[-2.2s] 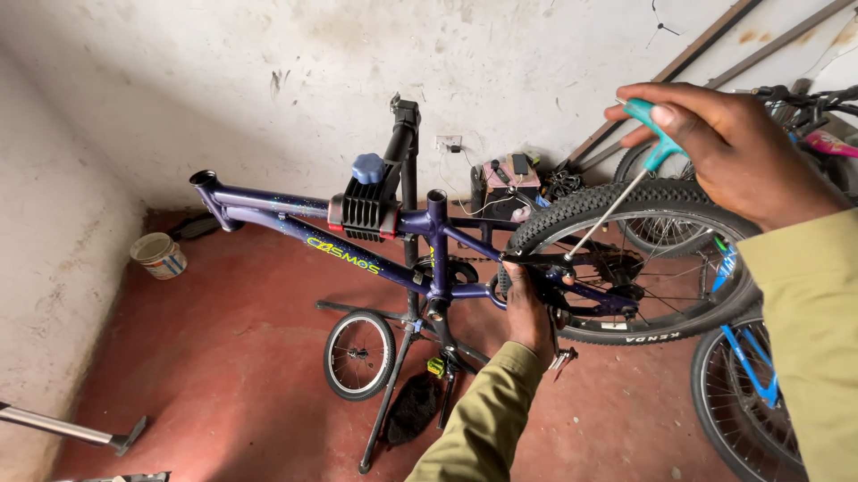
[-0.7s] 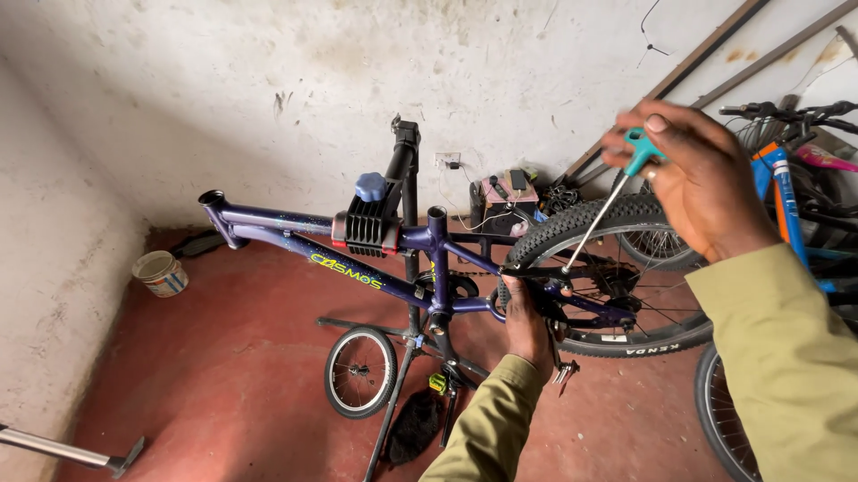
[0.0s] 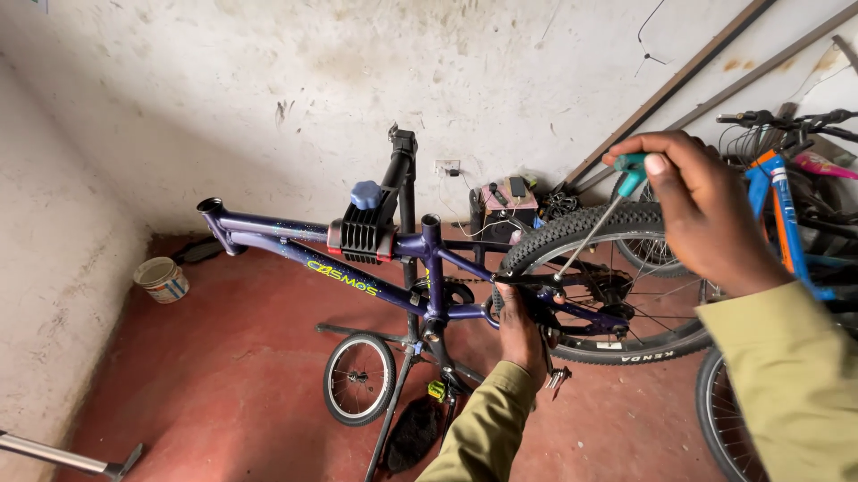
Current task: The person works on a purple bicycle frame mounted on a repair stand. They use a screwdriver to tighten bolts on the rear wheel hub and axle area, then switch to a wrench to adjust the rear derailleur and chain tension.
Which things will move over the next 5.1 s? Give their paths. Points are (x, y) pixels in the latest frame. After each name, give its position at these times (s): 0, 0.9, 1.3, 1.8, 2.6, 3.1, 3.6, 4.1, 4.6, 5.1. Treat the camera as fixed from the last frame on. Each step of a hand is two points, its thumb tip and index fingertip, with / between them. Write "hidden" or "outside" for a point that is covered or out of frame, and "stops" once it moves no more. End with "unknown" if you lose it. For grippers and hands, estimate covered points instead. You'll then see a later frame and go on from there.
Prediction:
teal T-handle hex key: (611, 210) (638, 324) (585, 401) (595, 292) (540, 226) (539, 223) (549, 212) (549, 222) (571, 277) (581, 248)
small wrench with keys and red tag: (551, 361) (543, 362) (529, 371) (560, 356) (475, 247) (475, 250) (478, 274) (480, 295) (472, 414) (522, 402)
left hand: (494, 273)/(548, 296) (493, 283)/(544, 300) (481, 319)/(511, 321) (579, 314)/(579, 319) (482, 197)/(476, 231) (484, 191)/(481, 209) (512, 177)/(511, 191) (501, 183)/(505, 195) (566, 341)/(562, 340) (651, 386)/(654, 337)
right hand: (642, 164)/(621, 154) (593, 221)/(573, 236) (537, 347)/(534, 346) (604, 216)/(601, 231) (564, 240)/(568, 227) (554, 233)/(567, 228) (561, 230)/(577, 226) (555, 232)/(563, 220) (572, 246)/(553, 225) (576, 262)/(580, 229)

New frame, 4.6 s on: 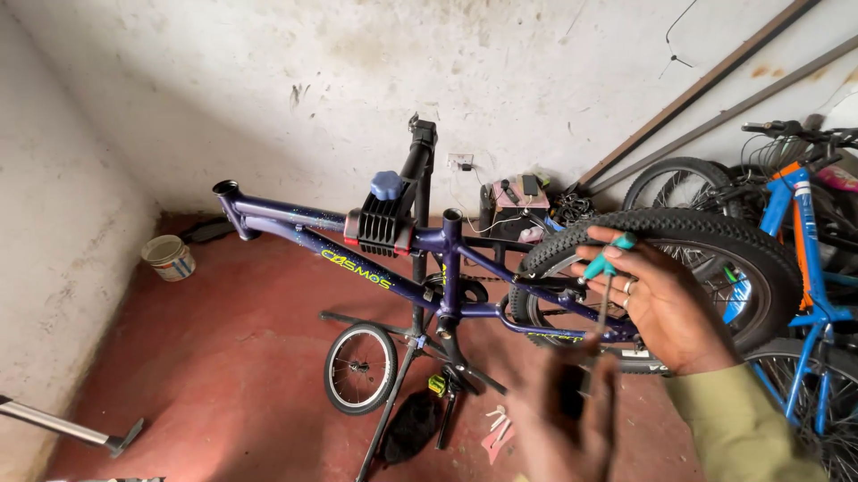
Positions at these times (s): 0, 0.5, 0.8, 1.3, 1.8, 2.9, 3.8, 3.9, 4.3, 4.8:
teal T-handle hex key: (606, 288) (618, 258) (625, 257) (697, 246) (667, 216) (643, 213) (650, 204) (650, 207) (647, 216) (632, 231)
small wrench with keys and red tag: (503, 428) (545, 414) (527, 393) (500, 360) stops
left hand: (609, 359)/(602, 357) (686, 408)/(692, 357) (599, 319)/(597, 326) (582, 286)/(591, 276) (583, 290)/(594, 283) (584, 290)/(589, 276) stops
right hand: (610, 256)/(588, 233) (612, 273)/(619, 238) (614, 269)/(631, 220) (700, 189)/(734, 183) (709, 164)/(747, 179) (673, 171)/(646, 133) (690, 148)/(660, 123) (673, 161)/(665, 118) (687, 166)/(673, 165) (618, 189)/(675, 132)

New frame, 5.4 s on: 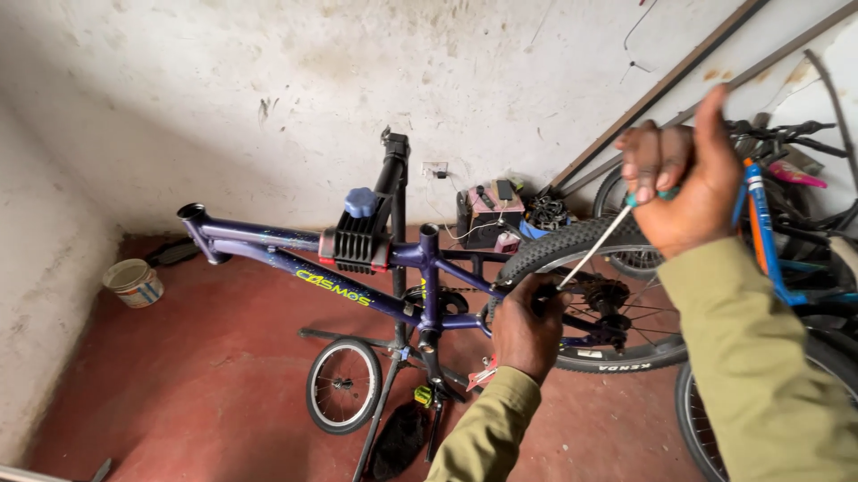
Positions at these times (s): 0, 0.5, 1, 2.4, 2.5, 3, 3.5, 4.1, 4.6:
teal T-handle hex key: (617, 222) (599, 228) (621, 222) (617, 223) (619, 224) (625, 223) (623, 219) (611, 233) (620, 218)
right hand: (716, 98)/(674, 186) (616, 165)/(619, 131) (645, 187)/(616, 160) (658, 181)/(623, 171) (650, 178)/(624, 166) (732, 101)/(692, 184) (657, 147)/(627, 141) (604, 177)/(616, 160) (642, 149)/(638, 150)

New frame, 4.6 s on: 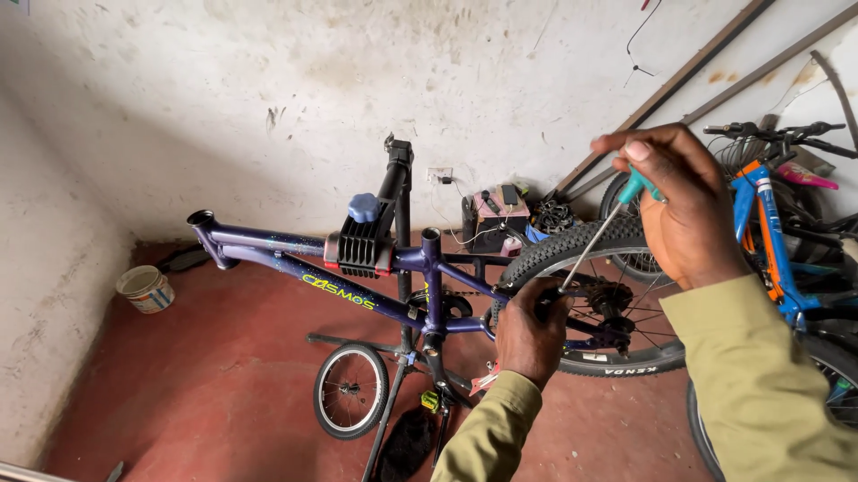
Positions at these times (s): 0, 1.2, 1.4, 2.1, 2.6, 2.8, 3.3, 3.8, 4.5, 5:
teal T-handle hex key: (610, 218) (621, 222) (620, 222) (607, 241) (624, 220) (613, 222) (625, 232) (653, 252) (649, 224) (638, 227)
small wrench with keys and red tag: (484, 379) (482, 381) (484, 380) (484, 379) (485, 384) (484, 384) (488, 390) hidden hidden (497, 394)
left hand: (566, 299)/(562, 284) (569, 301)/(561, 286) (569, 301)/(559, 287) (569, 302)/(561, 287) (571, 302)/(562, 287) (570, 302)/(561, 289) (574, 304)/(567, 291) (588, 305)/(578, 291) (587, 301)/(578, 289) (579, 302)/(565, 286)
right hand: (629, 150)/(625, 152) (658, 146)/(638, 172) (637, 156)/(650, 141) (619, 180)/(620, 171) (661, 159)/(642, 131) (640, 168)/(641, 140) (682, 204)/(655, 160) (644, 180)/(656, 191) (661, 177)/(669, 117) (661, 171)/(626, 145)

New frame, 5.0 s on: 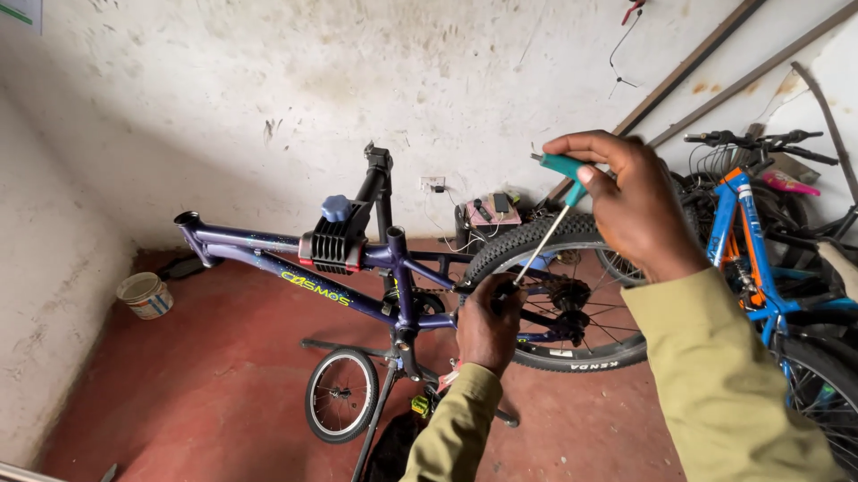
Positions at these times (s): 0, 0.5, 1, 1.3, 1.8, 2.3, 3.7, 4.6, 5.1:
right hand: (579, 167)/(546, 144) (553, 147)/(558, 124) (581, 181)/(567, 136) (593, 206)/(563, 155) (568, 121)/(552, 122) (577, 145)/(577, 147) (586, 166)/(554, 157) (605, 150)/(594, 140) (578, 164)/(573, 183)

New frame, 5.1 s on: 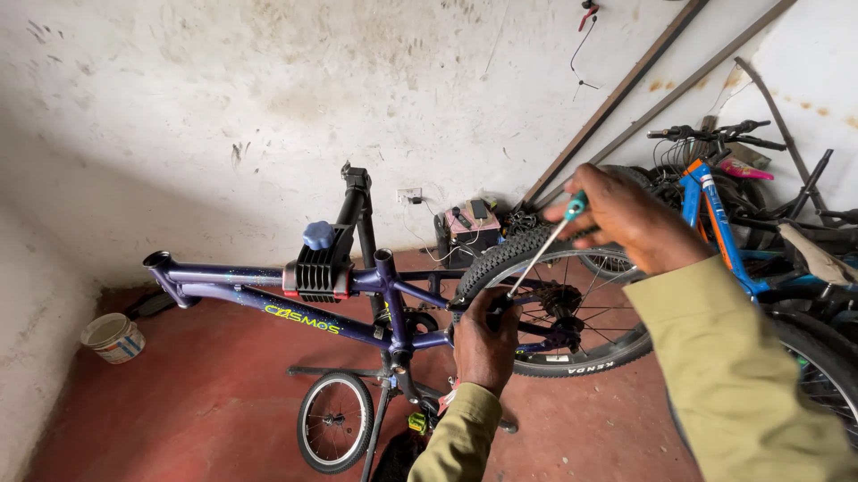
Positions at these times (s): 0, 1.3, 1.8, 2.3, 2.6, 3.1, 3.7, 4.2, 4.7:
teal T-handle hex key: (554, 237) (549, 226) (550, 237) (553, 227) (547, 226) (550, 230) (566, 219) (587, 315) (543, 349)
left hand: (519, 305)/(512, 290) (521, 307)/(512, 293) (520, 305)/(511, 289) (519, 306)/(510, 289) (520, 306)/(511, 289) (515, 295)/(513, 284) (521, 294)/(508, 290) (518, 297)/(511, 288) (506, 312)/(481, 306)
right hand: (565, 176)/(560, 194) (571, 183)/(571, 142) (566, 175)/(557, 194) (576, 176)/(586, 165) (586, 190)/(560, 161) (545, 198)/(569, 173) (589, 172)/(589, 149) (557, 241)/(561, 270) (499, 288)/(521, 297)

